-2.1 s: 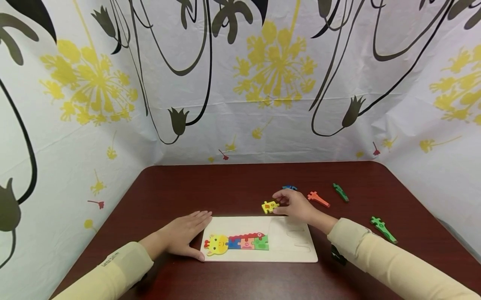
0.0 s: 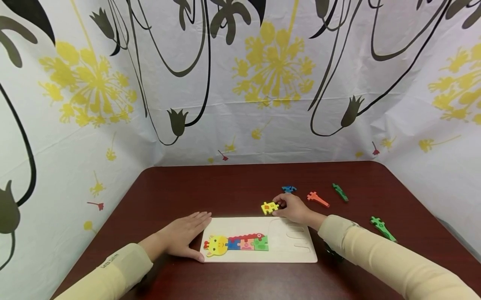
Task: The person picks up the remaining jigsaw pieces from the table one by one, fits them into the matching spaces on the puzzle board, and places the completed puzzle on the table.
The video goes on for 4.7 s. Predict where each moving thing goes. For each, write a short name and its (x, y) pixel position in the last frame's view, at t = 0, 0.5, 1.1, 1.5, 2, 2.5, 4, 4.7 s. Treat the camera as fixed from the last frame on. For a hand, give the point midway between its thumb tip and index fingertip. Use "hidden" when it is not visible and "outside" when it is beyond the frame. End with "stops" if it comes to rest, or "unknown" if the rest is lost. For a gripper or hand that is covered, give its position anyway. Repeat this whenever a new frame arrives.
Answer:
yellow jigsaw piece with orange spot: (269, 208) (270, 209) (272, 206) (274, 203) (275, 208) (276, 215) (274, 239) (275, 240)
right hand: (278, 208) (278, 209) (280, 206) (282, 204) (283, 207) (284, 214) (279, 236) (278, 237)

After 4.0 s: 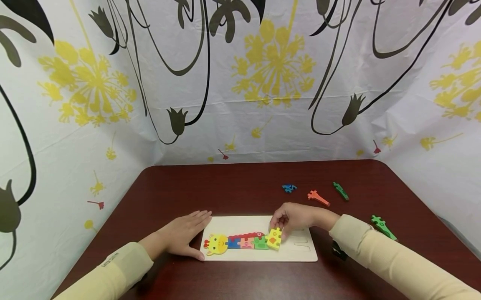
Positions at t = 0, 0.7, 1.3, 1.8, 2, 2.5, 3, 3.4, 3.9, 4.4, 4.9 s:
right hand: (279, 235) (278, 237) (278, 237) (276, 236) (276, 236) (276, 235) (276, 234) (276, 233) (277, 225) (284, 214) (290, 198)

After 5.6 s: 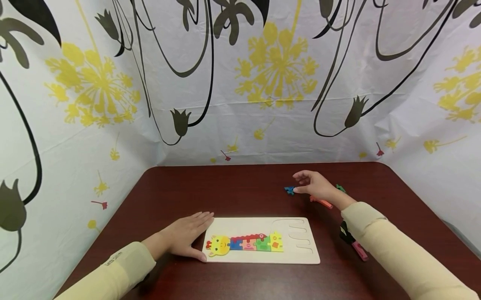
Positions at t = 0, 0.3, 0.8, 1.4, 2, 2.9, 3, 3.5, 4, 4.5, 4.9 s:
blue jigsaw tail piece: (290, 191) (290, 191) (290, 191) (290, 190) (291, 190) (293, 190) (293, 190) (293, 190) (292, 188) (294, 184) (296, 182)

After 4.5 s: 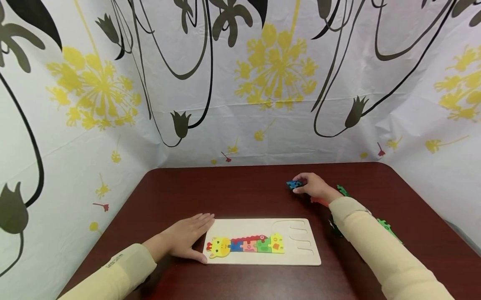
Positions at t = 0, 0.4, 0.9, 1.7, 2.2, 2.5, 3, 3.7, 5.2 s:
blue jigsaw tail piece: (294, 185) (295, 183) (295, 185) (290, 192) (289, 197) (286, 202) (283, 207) (280, 216) (276, 226)
right hand: (298, 186) (299, 184) (299, 185) (296, 192) (294, 197) (292, 202) (288, 207) (284, 216) (279, 227)

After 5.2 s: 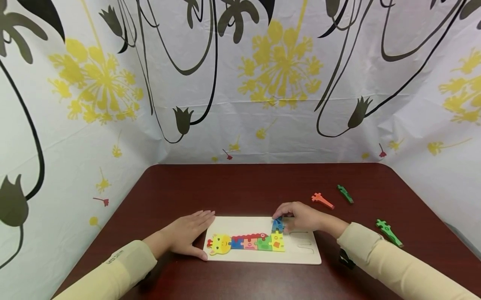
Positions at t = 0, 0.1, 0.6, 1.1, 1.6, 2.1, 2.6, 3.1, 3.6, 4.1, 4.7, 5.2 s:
right hand: (281, 226) (281, 226) (280, 228) (280, 228) (281, 228) (280, 228) (280, 227) (283, 220) (290, 214) (300, 208) (317, 204) (337, 203)

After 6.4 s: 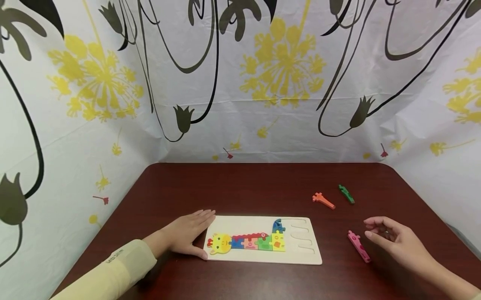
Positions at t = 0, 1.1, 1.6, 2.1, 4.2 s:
right hand: (370, 227) (371, 252) (367, 257) (365, 258) (371, 250)

